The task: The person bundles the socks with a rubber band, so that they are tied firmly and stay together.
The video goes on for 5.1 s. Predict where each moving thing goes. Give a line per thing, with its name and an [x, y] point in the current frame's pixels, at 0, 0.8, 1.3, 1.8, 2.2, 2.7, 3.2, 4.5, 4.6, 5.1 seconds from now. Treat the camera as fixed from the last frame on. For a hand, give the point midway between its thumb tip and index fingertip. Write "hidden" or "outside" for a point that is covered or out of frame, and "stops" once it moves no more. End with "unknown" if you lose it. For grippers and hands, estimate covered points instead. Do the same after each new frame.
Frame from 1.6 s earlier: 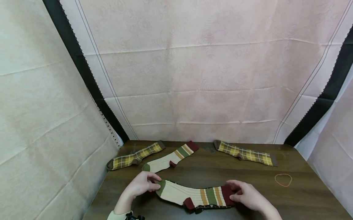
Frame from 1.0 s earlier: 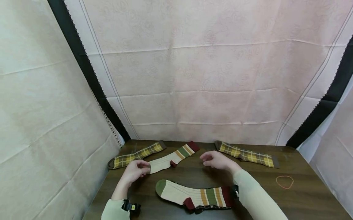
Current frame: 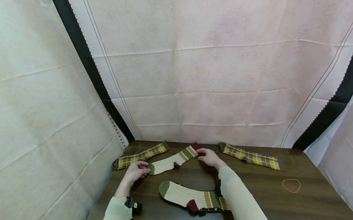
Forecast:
cream striped sock with green toe and maroon cuff: [175, 160] [177, 163] [182, 166] [189, 171] [193, 172] stops
left hand: [148, 168] [149, 167] [152, 168] [159, 168] [163, 168] [165, 168] [165, 169] [165, 169] [165, 169] [164, 166]
right hand: [196, 155] [201, 160] [206, 167] [216, 172] [221, 171] stops

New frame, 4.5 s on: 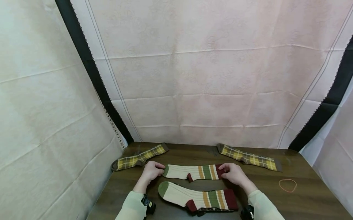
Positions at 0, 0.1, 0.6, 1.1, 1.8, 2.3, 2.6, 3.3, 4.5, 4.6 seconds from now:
cream striped sock with green toe and maroon cuff: [192, 172] [193, 172] [193, 172] [193, 171] [193, 171] [194, 176] [195, 182] [197, 193] [196, 197] [196, 197]
left hand: [163, 170] [163, 170] [163, 167] [162, 162] [162, 159] [161, 161] [161, 164] [163, 173] [162, 181] [162, 182]
right hand: [219, 173] [220, 172] [220, 171] [220, 168] [221, 168] [224, 172] [226, 177] [230, 190] [229, 196] [230, 196]

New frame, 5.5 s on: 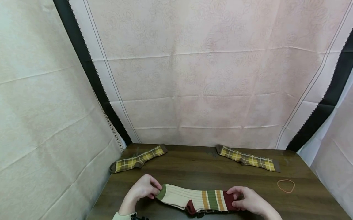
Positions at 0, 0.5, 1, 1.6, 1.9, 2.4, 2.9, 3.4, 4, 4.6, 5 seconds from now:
left hand: [158, 192] [157, 193] [158, 193] [155, 188] [156, 186] [157, 183] [158, 182] stops
right hand: [229, 199] [229, 200] [230, 199] [235, 198] [236, 197] [235, 192] [234, 179] [238, 164] [242, 156] [240, 157] [240, 160]

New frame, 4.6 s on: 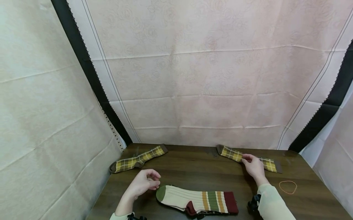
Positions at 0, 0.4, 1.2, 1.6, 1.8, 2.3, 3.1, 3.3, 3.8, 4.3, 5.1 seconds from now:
yellow and brown plaid sock: [248, 159] [247, 161] [233, 166] [222, 170] [217, 172] [213, 175] stops
left hand: [159, 180] [159, 181] [163, 180] [172, 176] [175, 173] [176, 166] [182, 168] [183, 169] stops
right hand: [242, 157] [241, 160] [228, 166] [216, 171] [211, 174] [209, 174] [237, 167] [238, 170] [238, 172] stops

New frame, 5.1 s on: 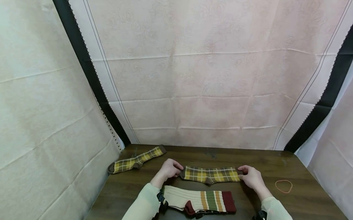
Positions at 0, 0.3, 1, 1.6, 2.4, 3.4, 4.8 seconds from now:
yellow and brown plaid sock: [211, 175] [211, 175] [209, 177] [205, 175] [200, 179] [197, 187] [195, 198]
left hand: [180, 171] [179, 171] [178, 168] [173, 164] [166, 168] [161, 175] [160, 187]
right hand: [237, 172] [237, 173] [236, 173] [234, 171] [231, 177] [230, 185] [227, 199]

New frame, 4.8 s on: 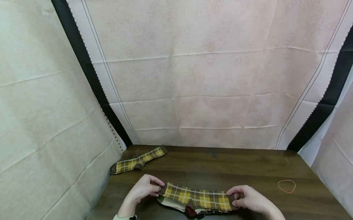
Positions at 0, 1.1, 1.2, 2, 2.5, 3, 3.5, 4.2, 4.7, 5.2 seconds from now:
yellow and brown plaid sock: [139, 161] [139, 161] [139, 161] [139, 161] [139, 161] [139, 161] [139, 161] [140, 162] [159, 165] [178, 172]
left hand: [161, 188] [159, 196] [159, 195] [160, 192] [159, 189] [153, 167] [150, 156] [152, 159] [169, 165] [188, 172]
right hand: [228, 200] [228, 197] [227, 196] [227, 196] [226, 194] [229, 188] [230, 185] [230, 184] [224, 180] [213, 176]

